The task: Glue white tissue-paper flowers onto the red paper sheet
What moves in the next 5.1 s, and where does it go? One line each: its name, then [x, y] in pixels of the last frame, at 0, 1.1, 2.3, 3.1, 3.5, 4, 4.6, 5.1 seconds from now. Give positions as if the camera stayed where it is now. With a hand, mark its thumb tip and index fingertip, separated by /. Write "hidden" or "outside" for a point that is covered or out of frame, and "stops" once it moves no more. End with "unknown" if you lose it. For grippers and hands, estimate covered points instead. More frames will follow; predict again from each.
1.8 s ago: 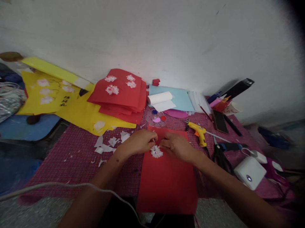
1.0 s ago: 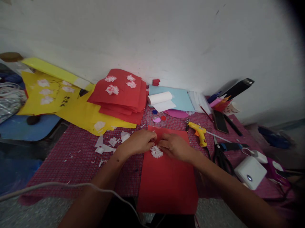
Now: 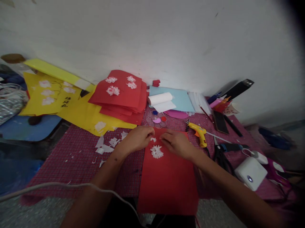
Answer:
left hand: [149, 136]/[152, 139] [155, 139]/[152, 142] [154, 143]/[155, 144] [154, 143]/[154, 144] [154, 142]/[155, 144] [153, 142]/[155, 144] [155, 143]/[156, 143] [158, 153]/[165, 151]
right hand: [163, 140]/[162, 143] [159, 140]/[160, 142] [166, 150]/[167, 151] [163, 150]/[163, 152] [167, 150]/[165, 151] [167, 152]/[164, 152] [206, 175]/[203, 171] [199, 176]/[195, 172]

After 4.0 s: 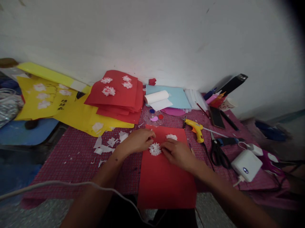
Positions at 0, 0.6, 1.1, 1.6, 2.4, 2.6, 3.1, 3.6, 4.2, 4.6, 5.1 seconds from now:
small white tissue-paper piece: hidden hidden hidden hidden [152, 131] [152, 132] [156, 137] [157, 139] [162, 144] [161, 146] [161, 146]
left hand: [151, 140]/[153, 142] [152, 141]/[153, 140] [156, 150]/[162, 148] [152, 148]/[164, 144] [148, 138]/[146, 142] [149, 137]/[147, 141] [155, 138]/[154, 141] [156, 139]/[157, 143] [161, 143]/[162, 146] [160, 145]/[160, 147] [159, 146]/[159, 149]
right hand: [164, 148]/[161, 149] [203, 169]/[200, 165] [196, 170]/[192, 167] [194, 170]/[191, 166] [194, 169]/[191, 166] [195, 170]/[192, 166] [163, 160]/[159, 151] [157, 159]/[153, 152] [164, 147]/[164, 144] [191, 136]/[189, 135] [196, 132]/[198, 135]

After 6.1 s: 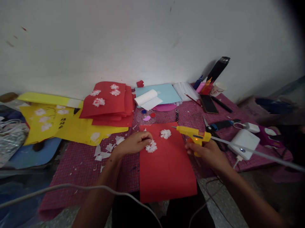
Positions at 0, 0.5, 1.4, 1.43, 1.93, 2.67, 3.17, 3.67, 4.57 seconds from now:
yellow hot glue gun: [196, 136] [175, 147] [168, 147] [168, 147] [167, 147] [186, 143] [197, 119] [187, 117] [189, 120]
right hand: [188, 143]/[189, 144] [172, 155]/[167, 150] [166, 152]/[163, 149] [166, 152]/[163, 149] [167, 152]/[165, 151] [181, 150]/[179, 149] [194, 121]/[194, 129] [187, 120]/[191, 125] [157, 141]/[156, 144]

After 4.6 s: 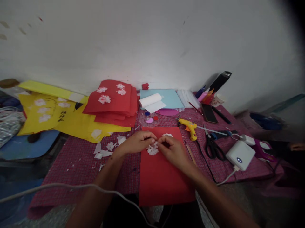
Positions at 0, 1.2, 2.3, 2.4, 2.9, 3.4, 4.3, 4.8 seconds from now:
left hand: [154, 141]/[157, 143] [148, 145]/[150, 145] [154, 146]/[150, 145] [153, 146]/[151, 145] [149, 137]/[152, 139] [166, 155]/[165, 148] [161, 141]/[159, 143] [159, 132]/[159, 136]
right hand: [160, 144]/[159, 146] [157, 148]/[156, 151] [199, 154]/[197, 152] [197, 154]/[195, 153] [195, 153]/[192, 152] [195, 154]/[190, 152] [194, 156]/[190, 154] [194, 156]/[189, 154]

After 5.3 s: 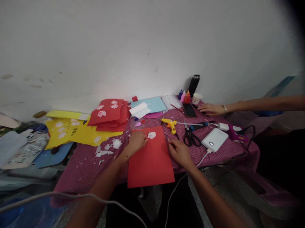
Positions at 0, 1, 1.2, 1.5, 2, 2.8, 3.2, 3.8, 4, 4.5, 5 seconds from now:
left hand: [146, 139]/[144, 141] [145, 138]/[144, 140] [146, 139]/[145, 142] [146, 140]/[146, 140] [140, 132]/[140, 136] [125, 132]/[127, 131] [128, 135]/[130, 135] [131, 138]/[133, 139] [131, 139]/[133, 140] [131, 139]/[133, 140] [132, 137]/[133, 133]
right hand: [170, 145]/[168, 145] [171, 145]/[168, 145] [171, 145]/[167, 145] [171, 145]/[168, 145] [171, 145]/[167, 145] [162, 135]/[162, 135] [163, 133]/[164, 135] [164, 149]/[167, 144] [164, 147]/[166, 141] [160, 141]/[162, 138] [159, 140]/[158, 140]

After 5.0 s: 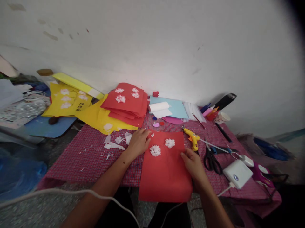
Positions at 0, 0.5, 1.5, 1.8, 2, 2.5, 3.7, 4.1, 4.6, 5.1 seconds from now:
small white tissue-paper piece: [152, 135] [153, 135] [154, 129] [153, 129] [151, 127] [143, 121] [132, 136] [143, 154] [144, 157] [144, 157]
left hand: [149, 138]/[151, 134] [152, 135]/[152, 138] [154, 131]/[153, 132] [153, 130]/[152, 131] [151, 128]/[150, 129] [143, 122]/[143, 124] [132, 138]/[133, 140] [141, 157]/[142, 158] [142, 159]/[145, 160] [142, 159]/[144, 161]
right hand: [181, 153]/[177, 152] [181, 154]/[178, 153] [183, 148]/[182, 143] [184, 148]/[182, 143] [182, 148]/[179, 145] [180, 148]/[178, 142] [183, 153]/[181, 146] [176, 177]/[173, 169] [160, 181]/[162, 163] [160, 178]/[162, 160]

